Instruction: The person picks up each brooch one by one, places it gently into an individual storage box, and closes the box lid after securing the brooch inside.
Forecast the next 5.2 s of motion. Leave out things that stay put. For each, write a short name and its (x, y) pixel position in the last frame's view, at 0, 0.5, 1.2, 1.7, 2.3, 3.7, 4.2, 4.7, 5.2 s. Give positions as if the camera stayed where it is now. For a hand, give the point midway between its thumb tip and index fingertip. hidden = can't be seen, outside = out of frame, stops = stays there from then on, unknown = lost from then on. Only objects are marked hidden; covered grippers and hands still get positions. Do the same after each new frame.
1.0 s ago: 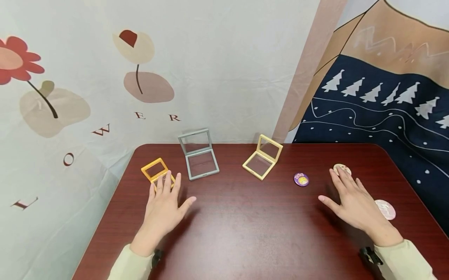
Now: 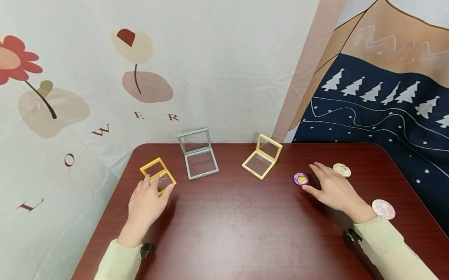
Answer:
orange display box: (159, 176) (159, 176) (159, 176) (159, 176) (159, 176) (166, 187) (173, 192) (177, 196) (182, 199)
purple round brooch: (301, 179) (301, 179) (301, 179) (301, 179) (301, 177) (272, 176) (257, 179) (245, 183) (232, 187)
left hand: (158, 181) (150, 189) (146, 192) (145, 191) (146, 192) (155, 203) (160, 209) (164, 211) (169, 214)
right hand: (302, 176) (296, 178) (294, 179) (293, 180) (295, 177) (264, 178) (249, 181) (237, 184) (224, 189)

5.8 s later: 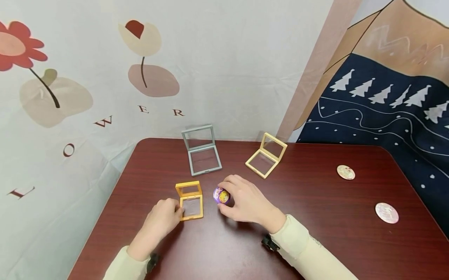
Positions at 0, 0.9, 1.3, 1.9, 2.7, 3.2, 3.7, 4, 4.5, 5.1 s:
orange display box: (190, 200) (195, 207) (197, 210) (197, 212) (197, 212) (198, 213) (197, 214) (197, 216) stops
purple round brooch: (222, 195) (202, 210) (198, 217) stops
left hand: (175, 213) (177, 219) (178, 221) (178, 223) (178, 224) (179, 224) (179, 225) (181, 223) (179, 223) (176, 223)
right hand: (214, 197) (194, 213) (192, 219) (190, 221) (196, 217) (202, 194) (197, 199) (197, 203) (196, 214) (197, 225)

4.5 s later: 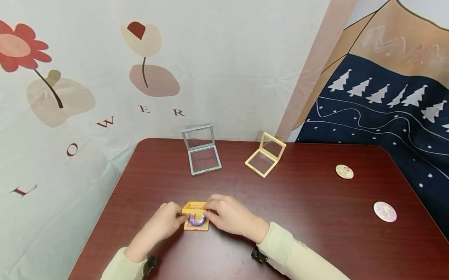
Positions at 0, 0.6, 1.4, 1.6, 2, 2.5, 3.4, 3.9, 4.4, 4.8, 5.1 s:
left hand: (179, 222) (176, 221) (179, 220) (180, 223) (180, 224) (179, 225) (179, 225) (178, 226) (178, 224) (178, 223) (179, 205)
right hand: (196, 213) (196, 223) (196, 228) (197, 229) (199, 229) (199, 229) (210, 209) (246, 187) (287, 184) (309, 184) (324, 183)

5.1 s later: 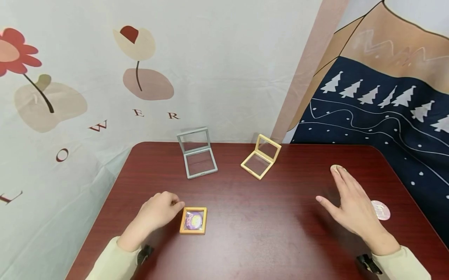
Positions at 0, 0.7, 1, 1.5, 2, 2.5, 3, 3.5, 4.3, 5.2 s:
grey display box: (197, 152) (197, 152) (197, 152) (197, 152) (197, 152) (197, 152) (197, 152) (197, 152) (199, 155) (205, 161)
pale pink round brooch: (380, 210) (380, 210) (380, 210) (380, 210) (380, 210) (377, 208) (375, 207) (375, 207) (371, 198) (353, 188)
left hand: (175, 209) (175, 177) (174, 168) (178, 165) (180, 165) (182, 171) (180, 171) (179, 171) (181, 175) (188, 182)
right hand: (319, 183) (346, 184) (354, 187) (361, 195) (367, 203) (372, 208) (372, 210) (372, 212) (366, 198) (346, 188)

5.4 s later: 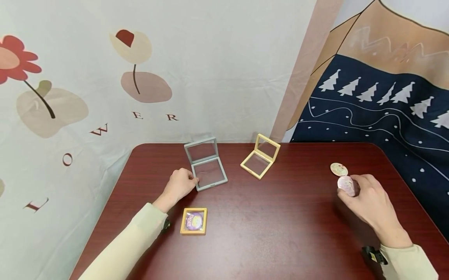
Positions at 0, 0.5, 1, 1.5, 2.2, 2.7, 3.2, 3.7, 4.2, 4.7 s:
grey display box: (206, 163) (208, 165) (211, 168) (214, 170) (218, 174) (220, 177) (223, 180) (225, 182) (227, 184) (228, 185)
pale pink round brooch: (347, 186) (335, 184) (324, 183) (311, 182) (294, 183) (282, 184) (271, 185) (258, 187) (249, 189) (241, 191)
left hand: (189, 184) (192, 186) (192, 188) (196, 191) (199, 195) (203, 198) (206, 200) (207, 202) stops
right hand: (342, 185) (330, 184) (318, 181) (304, 182) (287, 183) (274, 184) (263, 186) (251, 187) (243, 190) (234, 193)

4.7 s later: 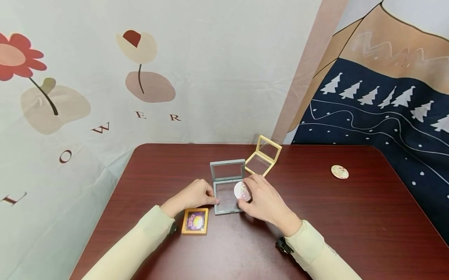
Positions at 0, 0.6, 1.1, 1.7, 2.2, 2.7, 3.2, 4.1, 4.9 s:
grey display box: (229, 186) (231, 186) (230, 186) (230, 186) (230, 186) (230, 187) (230, 185) (230, 192) (231, 195)
pale pink round brooch: (243, 191) (236, 193) (231, 195) stops
right hand: (236, 193) (228, 195) (224, 195) (221, 198) (223, 194) (240, 171) (237, 164) (238, 174) (239, 196)

